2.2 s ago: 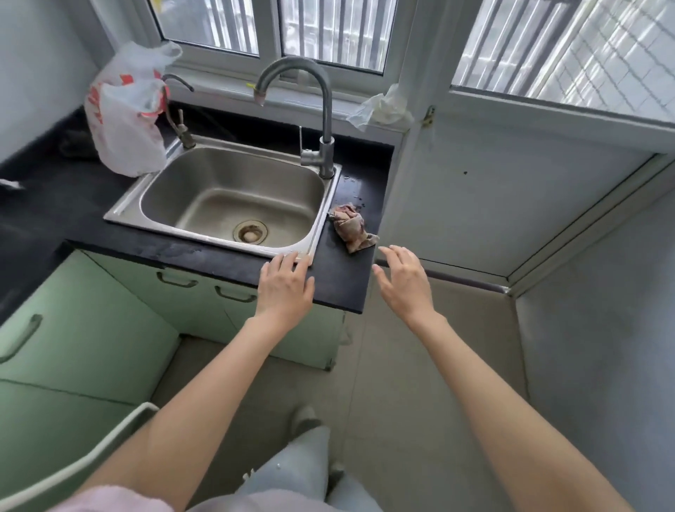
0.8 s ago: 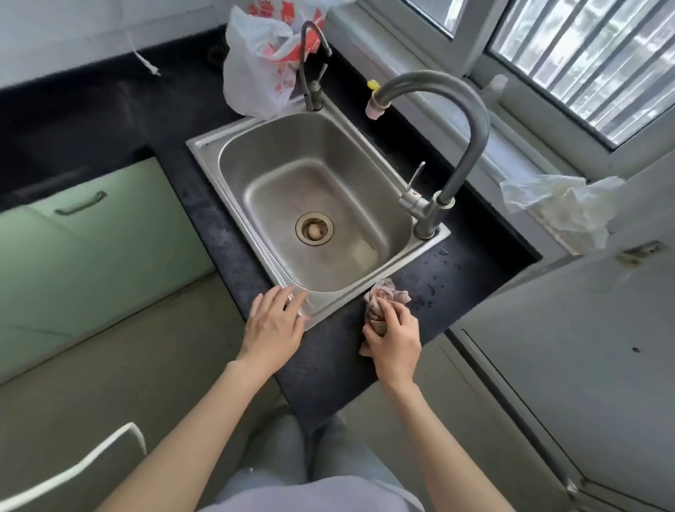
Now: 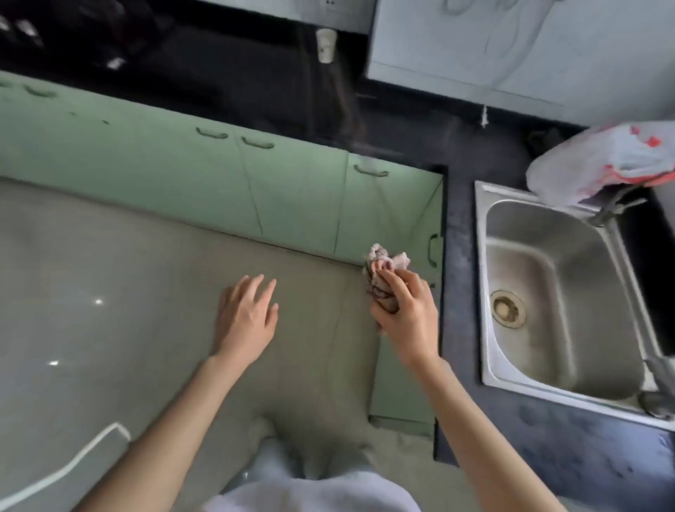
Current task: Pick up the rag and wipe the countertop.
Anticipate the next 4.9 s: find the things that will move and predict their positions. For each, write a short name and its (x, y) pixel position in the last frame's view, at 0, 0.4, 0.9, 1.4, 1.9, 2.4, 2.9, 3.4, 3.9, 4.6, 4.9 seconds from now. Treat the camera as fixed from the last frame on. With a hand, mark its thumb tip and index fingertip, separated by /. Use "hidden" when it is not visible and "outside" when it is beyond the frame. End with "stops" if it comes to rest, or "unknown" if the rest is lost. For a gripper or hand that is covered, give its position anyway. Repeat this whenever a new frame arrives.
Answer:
crumpled pink rag: (385, 274) (213, 239) (80, 171) outside outside outside outside outside outside outside outside
left hand: (272, 305)/(266, 291) (97, 296)/(98, 285) outside outside outside outside outside outside outside outside outside
right hand: (375, 305)/(382, 272) (218, 266)/(213, 233) (94, 193)/(81, 168) (9, 130)/outside outside outside outside outside outside outside outside

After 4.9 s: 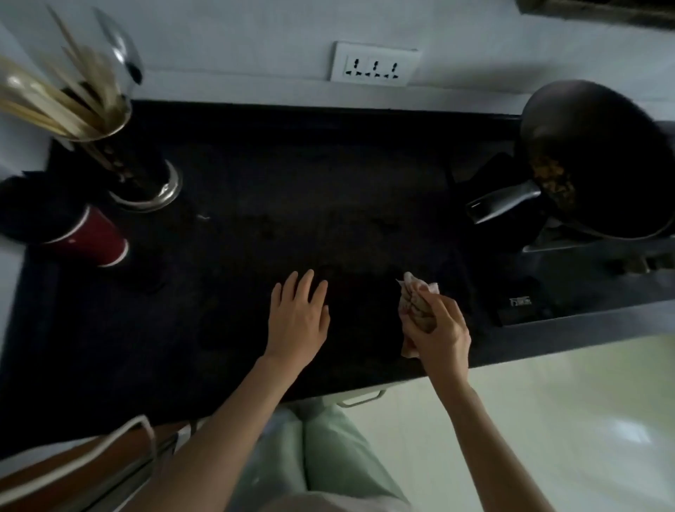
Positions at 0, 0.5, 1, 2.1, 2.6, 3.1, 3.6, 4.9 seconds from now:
crumpled pink rag: (417, 304) (416, 270) (414, 293) (378, 247) (405, 220) (419, 285) (376, 298) (381, 321)
left hand: (322, 309)/(319, 286) (327, 291)/(326, 268) (325, 293)/(328, 268) (331, 289)/(326, 271) (331, 289)/(327, 268) stops
right hand: (403, 322)/(418, 291) (399, 283)/(416, 255) (406, 318)/(411, 291) (370, 269)/(368, 242) (395, 236)/(400, 217) (416, 313)/(418, 283) (372, 323)/(368, 295) (371, 346)/(372, 318)

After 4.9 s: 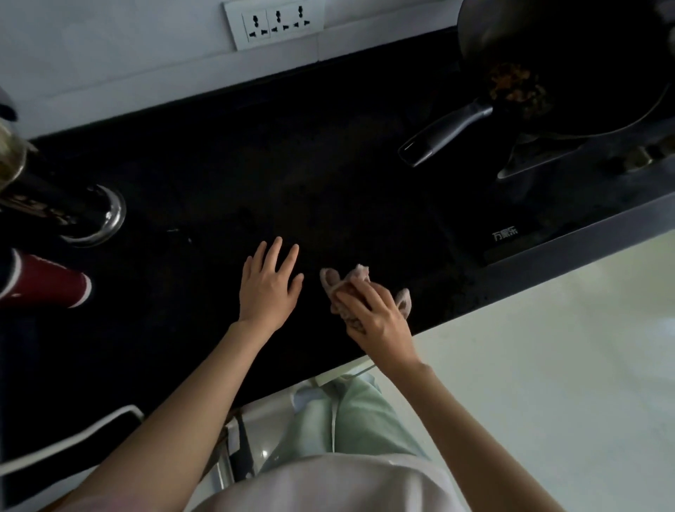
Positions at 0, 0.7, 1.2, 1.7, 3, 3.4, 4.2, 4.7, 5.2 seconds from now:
crumpled pink rag: (353, 292) (378, 286) (407, 237) (418, 210) (366, 182) (303, 156) (294, 168) (247, 138) (309, 129)
right hand: (349, 319)/(343, 291) (377, 310)/(370, 283) (397, 260)/(396, 232) (410, 230)/(419, 201) (370, 202)/(363, 180) (308, 179)/(297, 157) (303, 190)/(287, 168) (253, 161)/(239, 138) (312, 150)/(304, 127)

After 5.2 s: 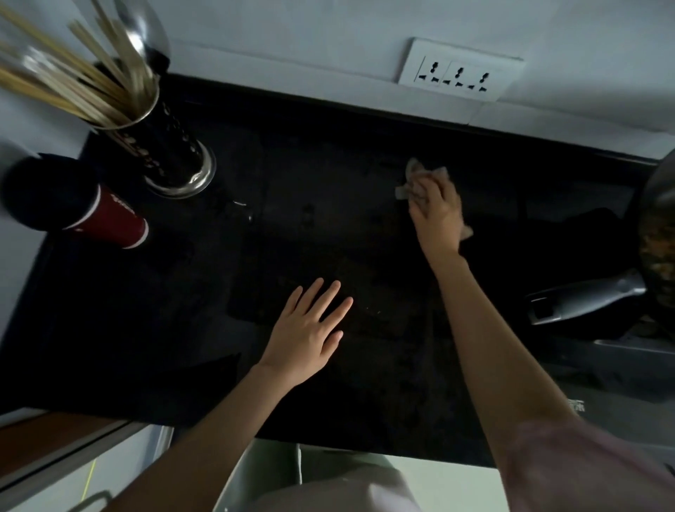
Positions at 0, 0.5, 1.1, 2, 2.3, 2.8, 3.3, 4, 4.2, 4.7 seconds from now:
crumpled pink rag: (422, 188) (405, 272) (378, 342) (428, 357) (330, 371) (355, 321) (372, 324) (342, 248) (282, 222) (315, 206)
left hand: (337, 332)/(344, 300) (337, 333)/(342, 301) (287, 359)/(290, 324) (267, 396)/(275, 356) (268, 395)/(275, 355) (268, 397)/(275, 356) (269, 396)/(276, 356) (245, 375)/(243, 336) (216, 359)/(207, 324) (207, 352)/(196, 322)
right hand: (413, 208)/(418, 183) (405, 301)/(400, 272) (381, 375)/(373, 347) (418, 380)/(429, 352) (323, 400)/(322, 373) (345, 348)/(350, 318) (368, 350)/(371, 324) (345, 269)/(342, 247) (284, 242)/(276, 217) (317, 228)/(313, 203)

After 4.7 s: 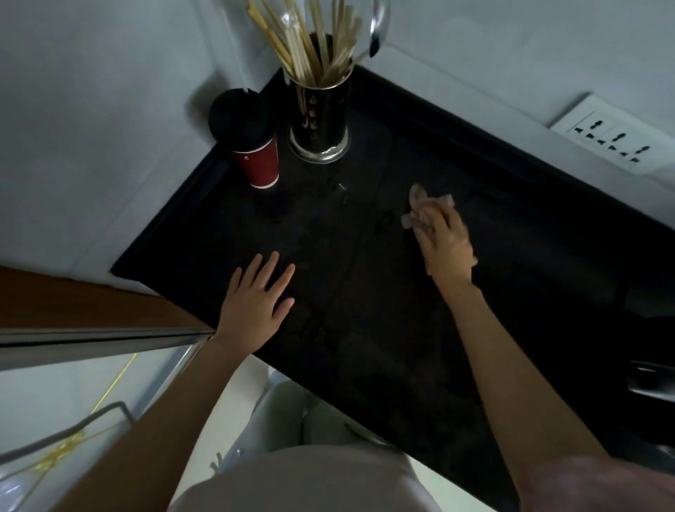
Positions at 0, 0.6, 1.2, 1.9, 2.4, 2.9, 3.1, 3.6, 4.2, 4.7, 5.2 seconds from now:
crumpled pink rag: (426, 211) (397, 249) (348, 208) (358, 174) (377, 128) (354, 269) (389, 250) (341, 326) (308, 324) (334, 293) (286, 313)
left hand: (288, 299)/(287, 270) (289, 302)/(287, 270) (289, 299)/(287, 271) (289, 298)/(287, 271) (289, 298)/(288, 269) (290, 299)/(287, 269) (290, 298)/(288, 269) (288, 303)/(287, 269) (263, 310)/(269, 277) (212, 319)/(218, 287) (200, 315)/(210, 287)
right hand: (419, 231)/(424, 208) (395, 272)/(398, 250) (354, 234)/(349, 210) (361, 199)/(356, 174) (375, 147)/(375, 126) (359, 293)/(351, 268) (390, 275)/(389, 249) (339, 353)/(338, 329) (296, 347)/(299, 324) (325, 317)/(332, 292) (290, 340)/(290, 314)

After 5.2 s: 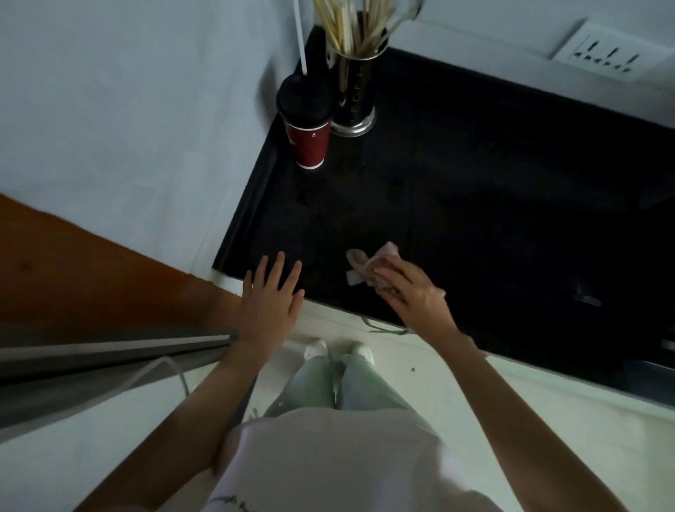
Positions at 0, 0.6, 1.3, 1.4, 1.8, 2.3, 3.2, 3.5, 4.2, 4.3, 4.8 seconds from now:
crumpled pink rag: (374, 268) (328, 237) (344, 167) (345, 192) (356, 164) (341, 216) (329, 186) (335, 251) (293, 257) (313, 281) (367, 234)
left hand: (299, 290)/(294, 267) (302, 293)/(295, 270) (301, 290)/(293, 269) (301, 291)/(293, 270) (301, 290)/(294, 269) (301, 291)/(294, 269) (302, 291)/(295, 270) (302, 291)/(294, 269) (276, 298)/(262, 276) (274, 300)/(264, 278) (318, 288)/(320, 262)
right hand: (384, 290)/(379, 268) (338, 260)/(325, 240) (352, 190)/(342, 170) (355, 216)/(342, 196) (362, 187)/(354, 166) (355, 236)/(344, 215) (333, 209)/(324, 185) (346, 273)/(333, 254) (305, 283)/(290, 266) (321, 305)/(308, 289) (362, 256)/(364, 232)

